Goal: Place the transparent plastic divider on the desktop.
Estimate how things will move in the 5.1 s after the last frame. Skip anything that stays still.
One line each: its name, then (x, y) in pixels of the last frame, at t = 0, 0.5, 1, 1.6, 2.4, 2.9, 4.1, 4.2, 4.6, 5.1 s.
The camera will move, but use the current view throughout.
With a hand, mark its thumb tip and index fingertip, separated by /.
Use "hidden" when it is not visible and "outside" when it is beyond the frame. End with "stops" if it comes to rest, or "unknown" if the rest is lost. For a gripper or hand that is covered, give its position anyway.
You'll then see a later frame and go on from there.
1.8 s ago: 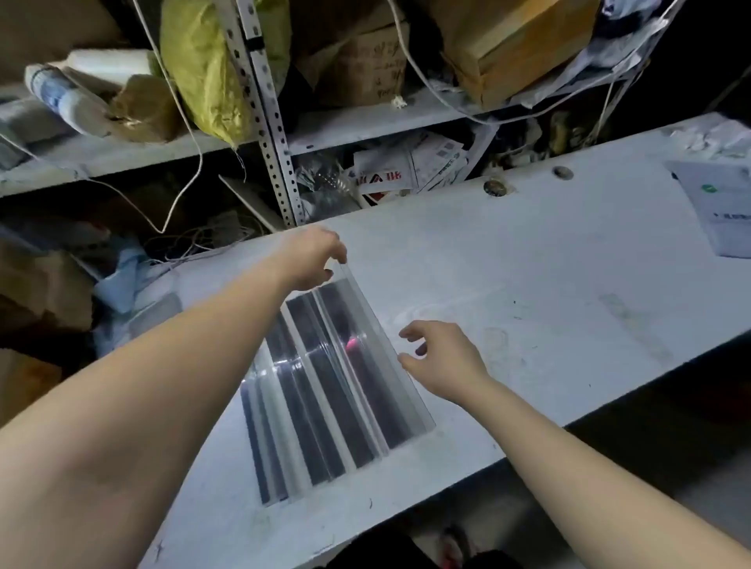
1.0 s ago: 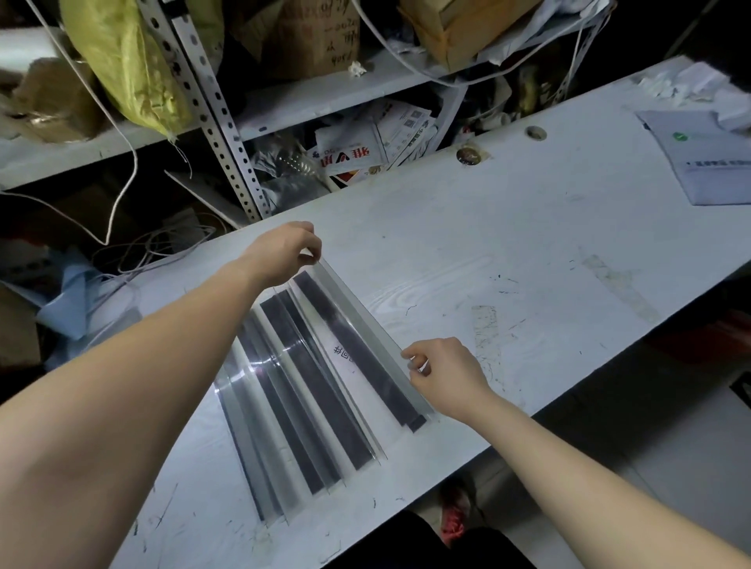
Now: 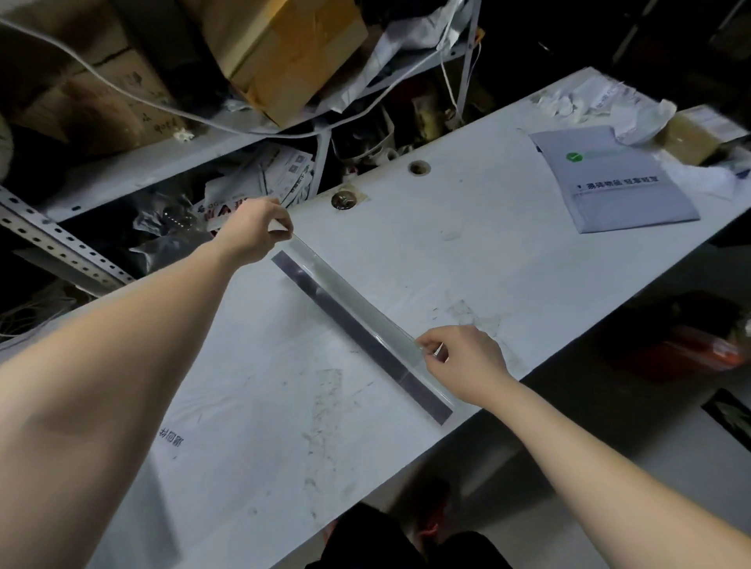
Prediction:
clear plastic divider with black strip: (364, 328) (409, 280) (420, 278) (423, 273) (423, 265) (433, 270) stops
clear plastic divider with black strip: (147, 516) (147, 516) (147, 516) (147, 516) (147, 516) (147, 516) (125, 478) (126, 476) (118, 474) (125, 463)
left hand: (285, 238)/(286, 234) (350, 194)/(350, 190) (374, 189)/(374, 184) (380, 183)/(380, 178) (328, 220)/(313, 194) (139, 378)/(106, 334) (62, 396)/(68, 389) (65, 393)/(72, 387) (55, 392)/(55, 395) (53, 376)/(56, 380)
right hand: (430, 352)/(415, 344) (474, 301)/(460, 297) (483, 303)/(472, 295) (486, 292)/(478, 286) (448, 291)/(444, 268) (293, 354)/(280, 303) (97, 509)/(110, 477) (107, 526)/(116, 481) (90, 509)/(125, 500) (158, 503)/(157, 480)

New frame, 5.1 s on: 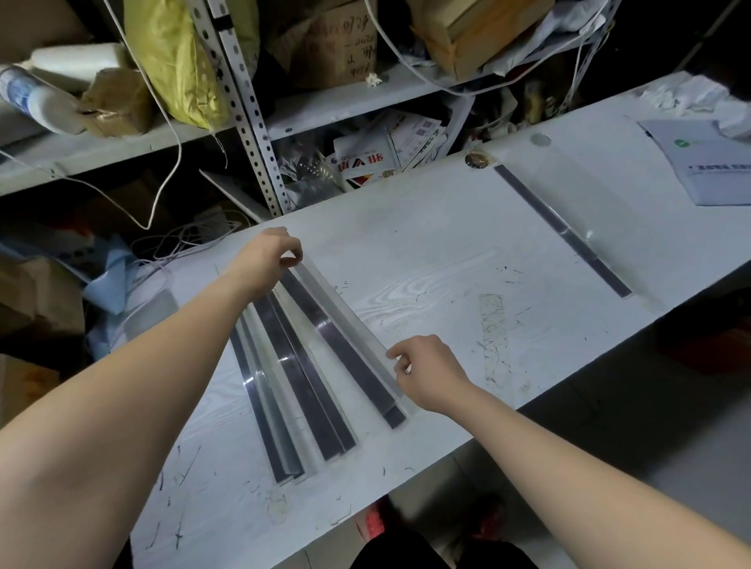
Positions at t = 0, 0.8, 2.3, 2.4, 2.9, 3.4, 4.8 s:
clear plastic divider with black strip: (347, 340) (481, 273) (496, 254) (497, 253) (502, 249) stops
left hand: (289, 261)/(293, 264) (433, 187)/(434, 186) (467, 174)/(466, 164) (467, 174)/(464, 167) (458, 171)/(455, 144) (377, 205)/(350, 179) (258, 302)/(268, 284)
right hand: (405, 362)/(390, 350) (561, 304)/(549, 309) (570, 275)/(557, 261) (571, 274)/(557, 261) (557, 254)/(557, 233) (486, 245)/(482, 206) (329, 381)/(326, 365)

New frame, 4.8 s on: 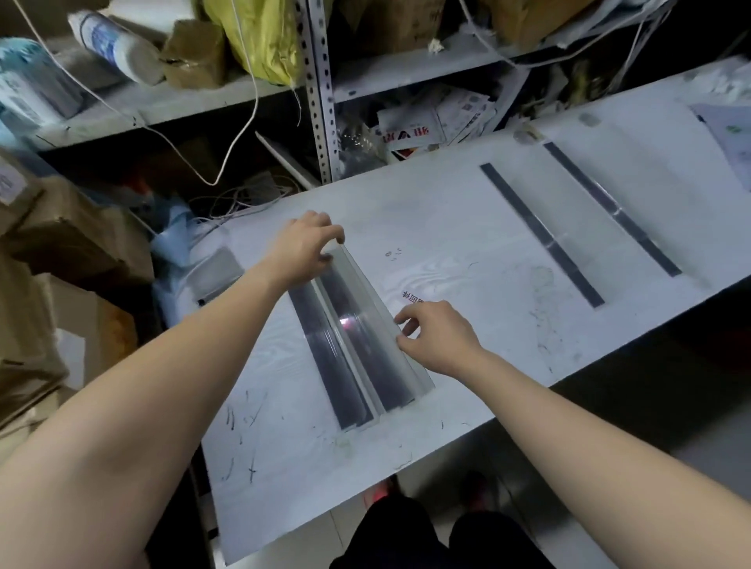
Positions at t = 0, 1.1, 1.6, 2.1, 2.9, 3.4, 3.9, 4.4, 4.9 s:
clear plastic divider with black strip: (366, 328) (461, 295) (493, 275) (484, 266) (473, 254) stops
clear plastic divider with black strip: (329, 352) (329, 352) (329, 352) (329, 352) (329, 352) (329, 352) (329, 352) (329, 352) (326, 333)
left hand: (328, 258)/(337, 242) (401, 202)/(405, 200) (446, 184)/(449, 182) (444, 173)/(447, 171) (428, 166)/(432, 157) (394, 160)/(387, 138) (299, 256)/(267, 234) (296, 313)/(301, 278) (273, 263)/(287, 252)
right hand: (401, 333)/(396, 320) (536, 330)/(517, 326) (562, 310)/(545, 298) (549, 301)/(535, 292) (526, 287)/(521, 274) (506, 261)/(508, 237) (418, 277)/(412, 238) (346, 334)/(344, 296) (358, 349)/(352, 329)

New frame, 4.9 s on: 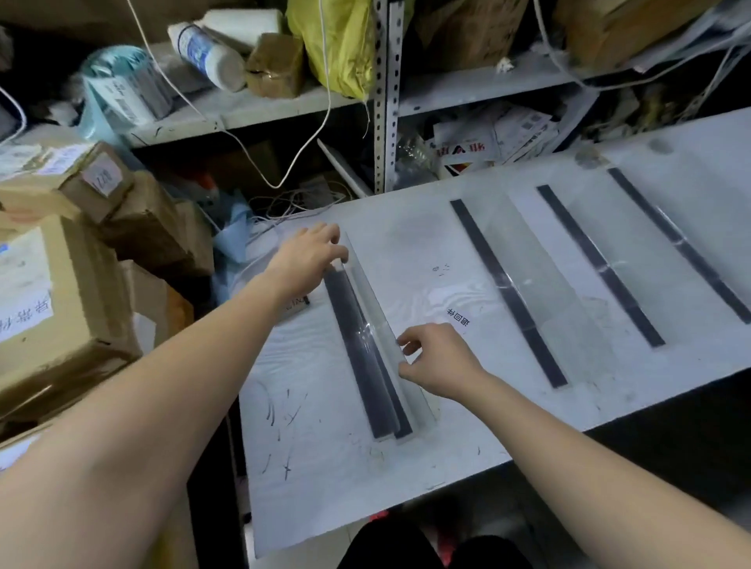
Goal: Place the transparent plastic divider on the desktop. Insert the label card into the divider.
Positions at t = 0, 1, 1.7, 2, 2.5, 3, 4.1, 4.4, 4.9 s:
clear plastic divider with black strip: (370, 343) (403, 323) (421, 313) (423, 314) (418, 317) (423, 323) stops
left hand: (326, 268)/(341, 260) (358, 210)/(361, 212) (384, 194)/(385, 197) (385, 196)/(388, 198) (380, 197)/(385, 197) (364, 199)/(378, 180) (254, 306)/(246, 291) (254, 300)/(245, 290) (253, 296)/(241, 282)
right hand: (403, 364)/(398, 342) (461, 372)/(456, 367) (472, 365)/(458, 352) (469, 362)/(461, 341) (460, 370)/(451, 361) (450, 341)/(453, 314) (296, 274)/(282, 263) (290, 278)/(283, 278) (286, 270)/(286, 278)

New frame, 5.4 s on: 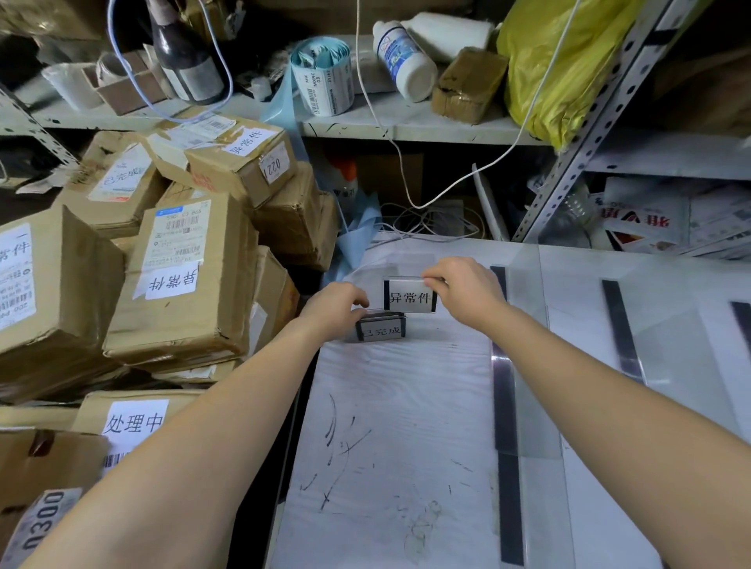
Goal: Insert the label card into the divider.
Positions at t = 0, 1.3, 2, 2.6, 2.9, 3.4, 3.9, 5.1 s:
label card holder marked 异常件: (411, 296) (463, 330) (604, 378) (639, 348) (624, 343) (642, 363) outside outside
label card holder marked 待处理: (378, 316) (375, 305) (451, 333) (470, 333) (462, 339) (454, 338) stops
left hand: (363, 309)/(366, 302) (358, 292)/(354, 292) (434, 318)/(415, 316) (454, 315)/(434, 323) (447, 321)/(432, 328) (456, 320)/(450, 291) (562, 312)/(532, 286) outside/(716, 298)
right hand: (429, 275)/(436, 289) (495, 305)/(498, 323) (652, 343)/(623, 348) (695, 331)/(674, 336) (675, 327)/(655, 327) (688, 348)/(668, 344) outside outside

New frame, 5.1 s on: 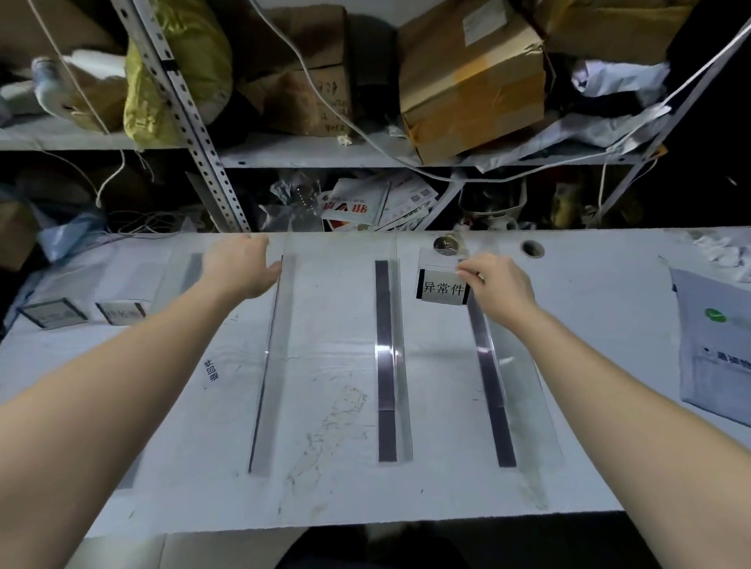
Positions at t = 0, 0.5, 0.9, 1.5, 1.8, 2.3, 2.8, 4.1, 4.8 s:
label card holder marked 异常件: (444, 287) (442, 314) (439, 321) (432, 322) (432, 322) hidden hidden hidden hidden
label card holder marked 处理中: hidden hidden hidden hidden hidden hidden hidden (30, 299) outside
label card holder marked 已完成: (54, 313) (54, 313) (54, 313) (54, 313) (54, 313) (54, 313) (54, 313) (43, 315) (28, 299)
left hand: (279, 261)/(260, 247) (262, 302)/(243, 284) (224, 328)/(205, 302) (54, 360)/(43, 330) outside outside (12, 316)/(28, 295) (15, 306)/(12, 308) outside
right hand: (466, 268)/(462, 274) (467, 304)/(468, 315) (449, 301)/(447, 303) (231, 301)/(248, 277) (94, 304)/(117, 266) (89, 294)/(84, 270) (132, 309)/(123, 302) (60, 305)/(62, 303) (45, 288)/(43, 287)

